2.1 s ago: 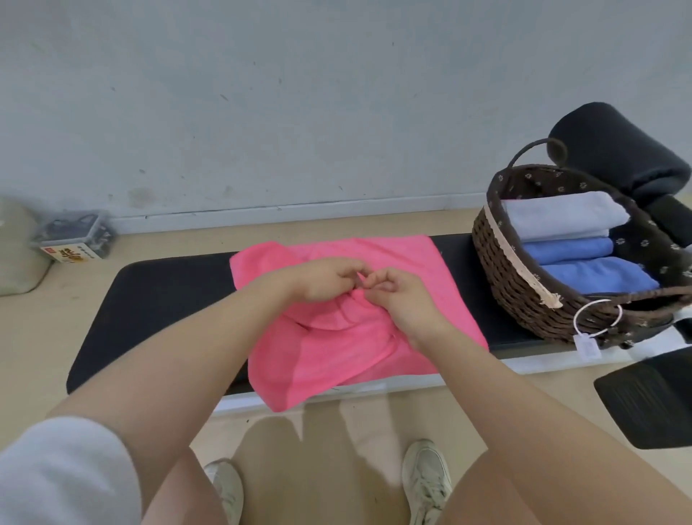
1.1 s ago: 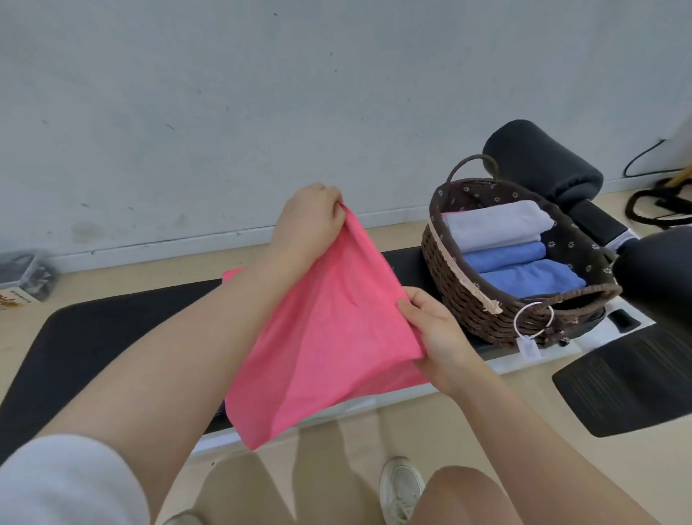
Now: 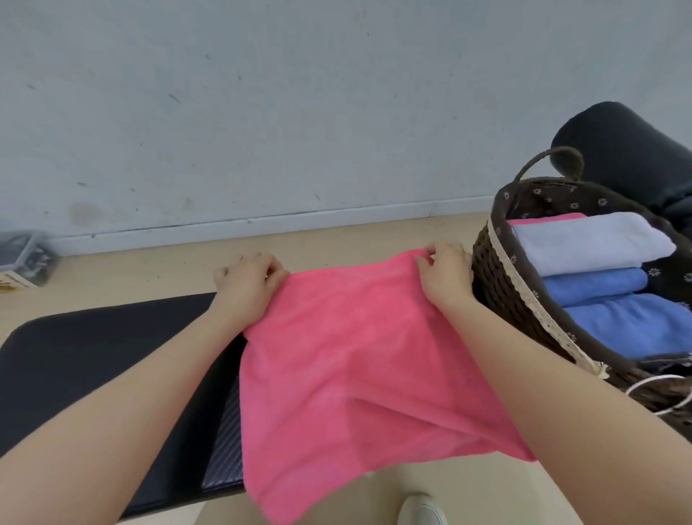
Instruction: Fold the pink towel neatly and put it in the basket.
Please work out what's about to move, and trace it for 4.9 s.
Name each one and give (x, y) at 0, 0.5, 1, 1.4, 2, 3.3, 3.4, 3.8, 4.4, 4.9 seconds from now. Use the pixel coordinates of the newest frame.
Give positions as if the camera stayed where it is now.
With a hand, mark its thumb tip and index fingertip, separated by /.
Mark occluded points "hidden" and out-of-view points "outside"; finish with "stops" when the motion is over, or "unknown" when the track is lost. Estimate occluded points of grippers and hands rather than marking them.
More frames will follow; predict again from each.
pink towel: (368, 373) (351, 378) (343, 374) (351, 392) (350, 397) (361, 376) stops
left hand: (282, 266)/(278, 275) (247, 264)/(238, 249) (354, 511)/(318, 465) (240, 519)/(246, 490) outside/(260, 521) (287, 296)/(272, 269) (293, 299)/(276, 271) (267, 286)/(256, 292) (306, 306)/(303, 274) (283, 387)/(256, 335)
right hand: (421, 252)/(424, 251) (412, 252)/(411, 248) (480, 384)/(500, 403) (497, 395)/(506, 411) (511, 418)/(532, 450) (428, 264)/(435, 271) (430, 264)/(435, 270) (419, 273)/(427, 269) (395, 286)/(403, 256) (444, 374)/(460, 331)

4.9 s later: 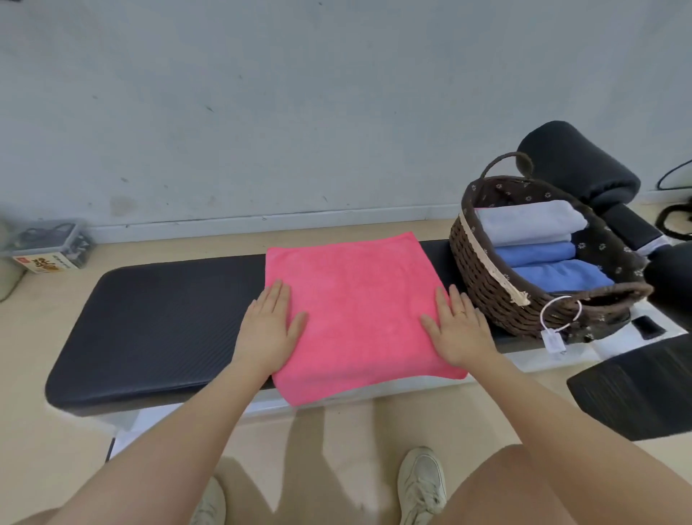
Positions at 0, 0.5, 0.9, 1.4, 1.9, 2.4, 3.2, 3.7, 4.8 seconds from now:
pink towel: (359, 314) (362, 319) (362, 321) (357, 326) (346, 369) (345, 364) (348, 322) stops
left hand: (306, 310)/(283, 283) (280, 378)/(279, 395) (299, 376)/(306, 370) (281, 368)/(274, 380) (213, 420)/(254, 394) (232, 370)/(239, 383) (263, 277)/(263, 299) (265, 286)/(252, 270) (315, 304)/(311, 276)
right hand: (422, 315)/(437, 287) (461, 350)/(474, 368) (478, 347)/(481, 343) (463, 348)/(466, 354) (471, 371)/(464, 367) (479, 346)/(472, 358) (432, 268)/(433, 292) (415, 285)/(414, 278) (342, 279)/(343, 261)

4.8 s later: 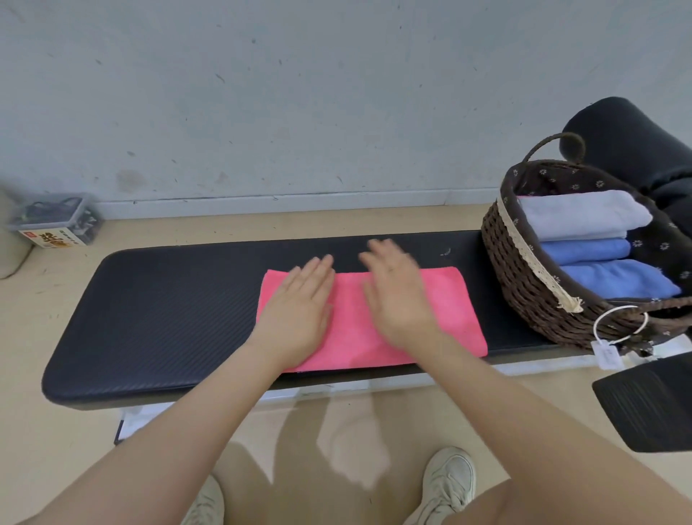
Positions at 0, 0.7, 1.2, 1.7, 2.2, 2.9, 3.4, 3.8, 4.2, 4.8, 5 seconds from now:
pink towel: (365, 319) (365, 319) (366, 318) (337, 318) (309, 320) (318, 319) (359, 325) (345, 329) (322, 334) (330, 345) (324, 367)
left hand: (334, 301)/(329, 267) (343, 368)/(308, 277) (396, 345)/(379, 279) (356, 317)/(351, 272) (288, 282)/(289, 293) (307, 334)/(300, 303) (374, 362)/(341, 283) (356, 363)/(332, 282) (279, 320)/(304, 307) (321, 315)/(315, 290) (320, 338)/(311, 333)
right hand: (365, 273)/(365, 252) (441, 306)/(455, 278) (442, 308)/(452, 310) (364, 279)/(365, 243) (295, 293)/(284, 283) (356, 306)/(379, 293) (381, 307)/(393, 291) (344, 285)/(343, 282) (328, 323)/(314, 299) (334, 331)/(349, 329) (320, 379)/(341, 344)

